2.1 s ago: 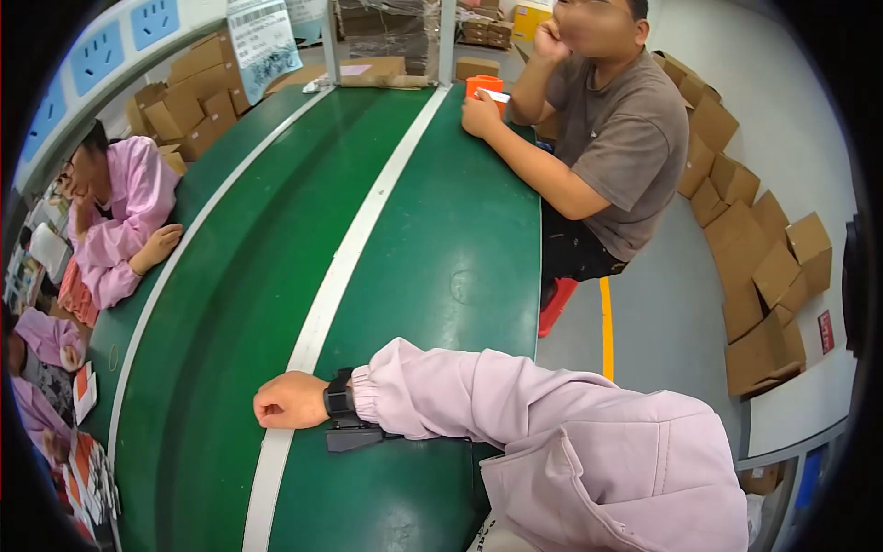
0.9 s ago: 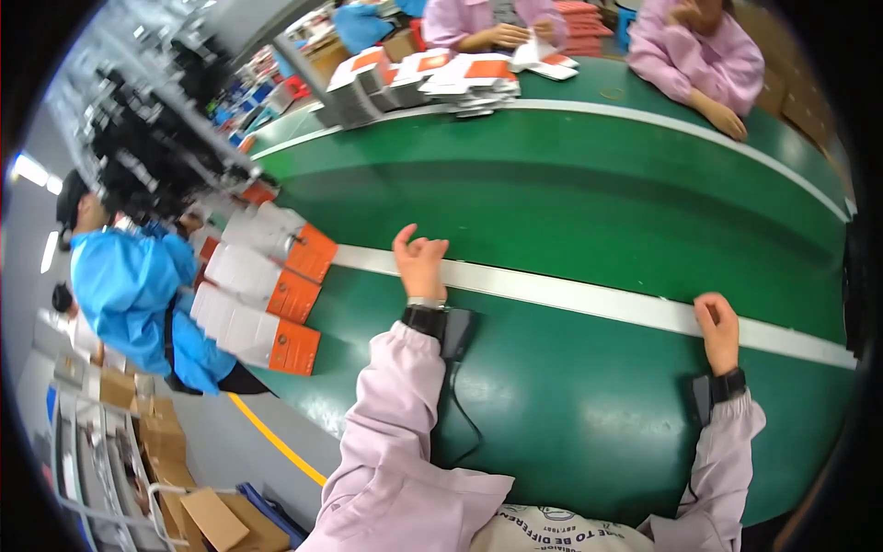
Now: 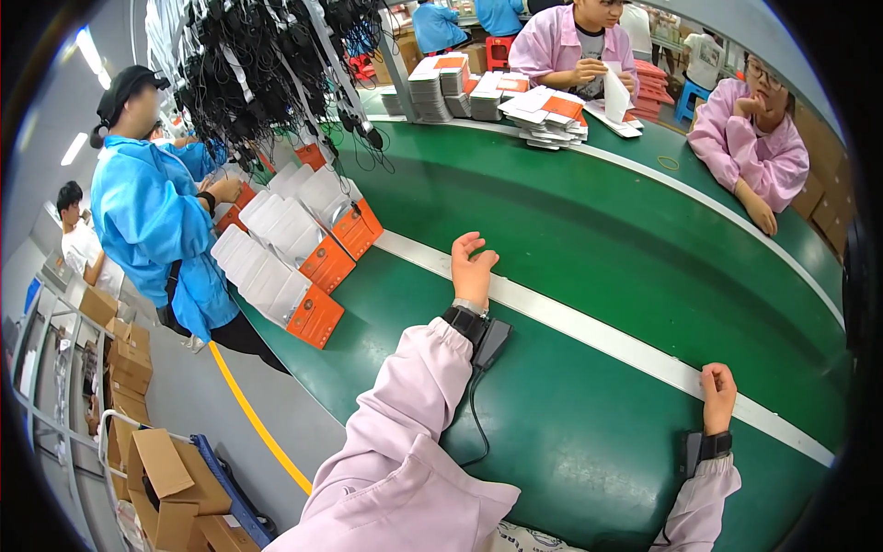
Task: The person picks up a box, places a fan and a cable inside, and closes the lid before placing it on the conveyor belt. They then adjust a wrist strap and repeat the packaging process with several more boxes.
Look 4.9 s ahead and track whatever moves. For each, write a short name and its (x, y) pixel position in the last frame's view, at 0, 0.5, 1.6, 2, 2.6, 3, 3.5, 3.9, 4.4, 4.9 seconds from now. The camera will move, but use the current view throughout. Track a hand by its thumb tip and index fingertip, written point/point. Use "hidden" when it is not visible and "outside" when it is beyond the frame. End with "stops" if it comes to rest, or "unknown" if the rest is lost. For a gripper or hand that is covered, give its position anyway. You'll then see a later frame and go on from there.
left hand: (490, 253)/(476, 235) (487, 246)/(484, 243) (466, 230)/(466, 227) (462, 229)/(464, 231) (464, 230)/(462, 225) (463, 232)/(459, 220) (463, 230)/(461, 219) stops
right hand: (707, 370)/(706, 373) (704, 372)/(704, 372) (685, 349)/(684, 352) unknown

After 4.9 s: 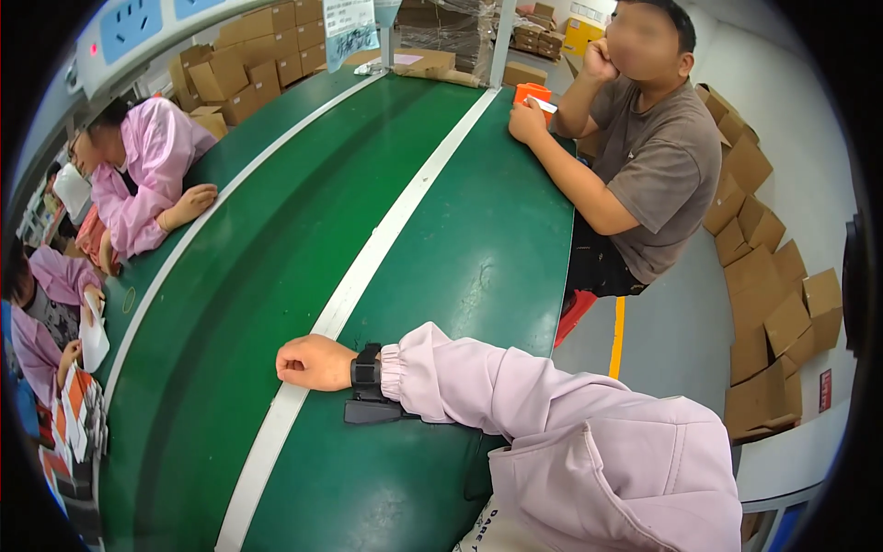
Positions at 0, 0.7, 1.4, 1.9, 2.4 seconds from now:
right hand: (285, 375)/(291, 373) (283, 376)/(288, 373) (282, 378)/(287, 377) (284, 380)/(289, 378) (310, 351)/(309, 352)

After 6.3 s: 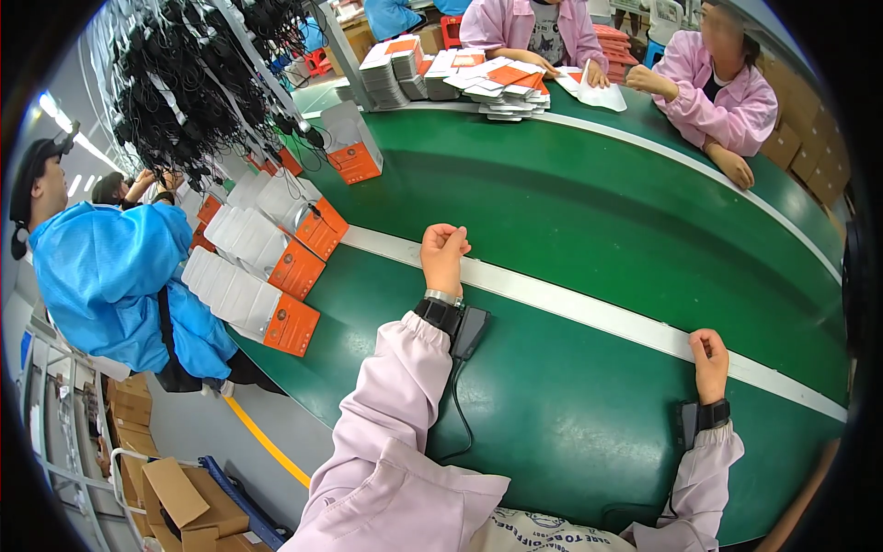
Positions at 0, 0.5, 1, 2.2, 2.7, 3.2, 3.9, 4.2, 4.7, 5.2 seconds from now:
orange and white fan box: (352, 146) (352, 146) (352, 146) hidden hidden hidden (642, 337) (674, 343) (679, 369) (664, 374)
right hand: (694, 339)/(694, 340) (694, 340)/(694, 341) (694, 339)/(695, 340) (679, 329)/(680, 330) (681, 333)/(681, 333) (681, 328)/(682, 329) (647, 353)/(676, 326) (666, 365)/(680, 353) (655, 386)/(681, 359) (649, 391)/(662, 376)

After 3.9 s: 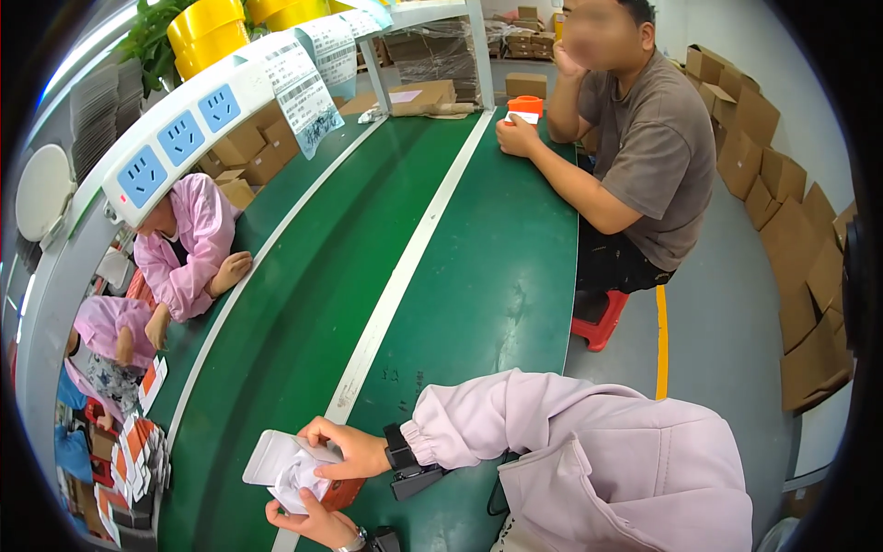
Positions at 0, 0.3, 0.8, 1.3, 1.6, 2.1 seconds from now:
orange and white fan box: (312, 476) (313, 454) (319, 474) (323, 486) (325, 489) (305, 486)
left hand: (297, 493)/(274, 487) (315, 475)/(304, 470) (335, 483)/(310, 480) (325, 488)/(306, 486) (342, 501)/(326, 496) (283, 505)/(287, 496)
right hand: (321, 478)/(303, 445) (335, 458)/(324, 445) (345, 479)/(320, 457) (347, 487)/(331, 480) (360, 497)/(342, 488) (368, 464)/(348, 459)

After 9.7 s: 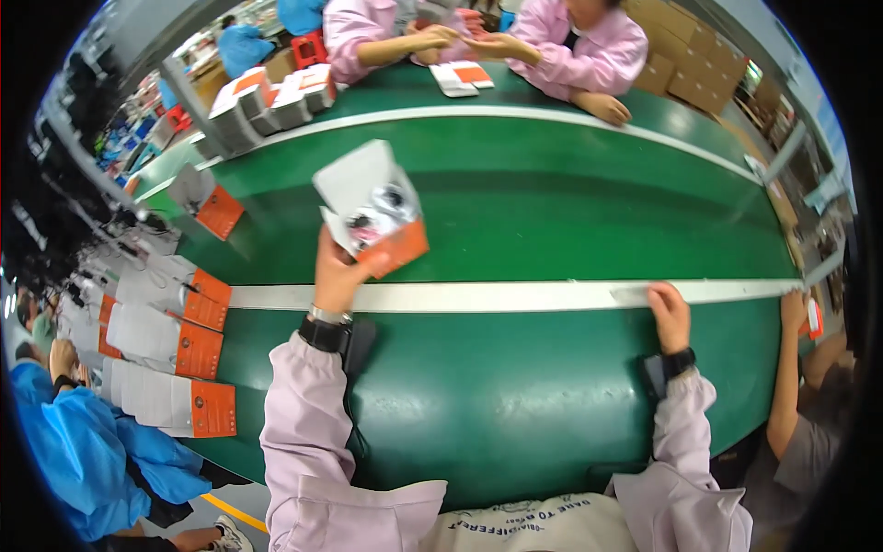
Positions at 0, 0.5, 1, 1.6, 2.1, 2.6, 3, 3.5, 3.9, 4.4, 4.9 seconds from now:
orange and white fan box: (378, 221) (632, 337) (666, 362) (653, 364) (695, 301) (675, 287) (787, 326) stops
orange and white fan box: (210, 206) (210, 206) (210, 206) (210, 206) (210, 206) (236, 199) (257, 199) (536, 313) (564, 332) (569, 345) (567, 351)
left hand: (387, 257)/(353, 214) (546, 372)/(533, 306) (547, 383)/(537, 333) (544, 389)/(553, 369) (271, 248)/(255, 241) (237, 215)/(215, 227) (263, 219)/(243, 209) (501, 358)/(485, 293) (522, 359)/(517, 324) (528, 362)/(523, 339) (527, 376)/(535, 361)
right hand: (650, 299)/(649, 292) (582, 361)/(603, 323) (577, 378)/(603, 342) (572, 396)/(578, 374) (707, 301)/(717, 292) (665, 307)/(664, 303) (629, 311)/(628, 309) (559, 361)/(577, 327) (563, 360)/(582, 320) (559, 366)/(567, 341) (554, 378)/(562, 347)

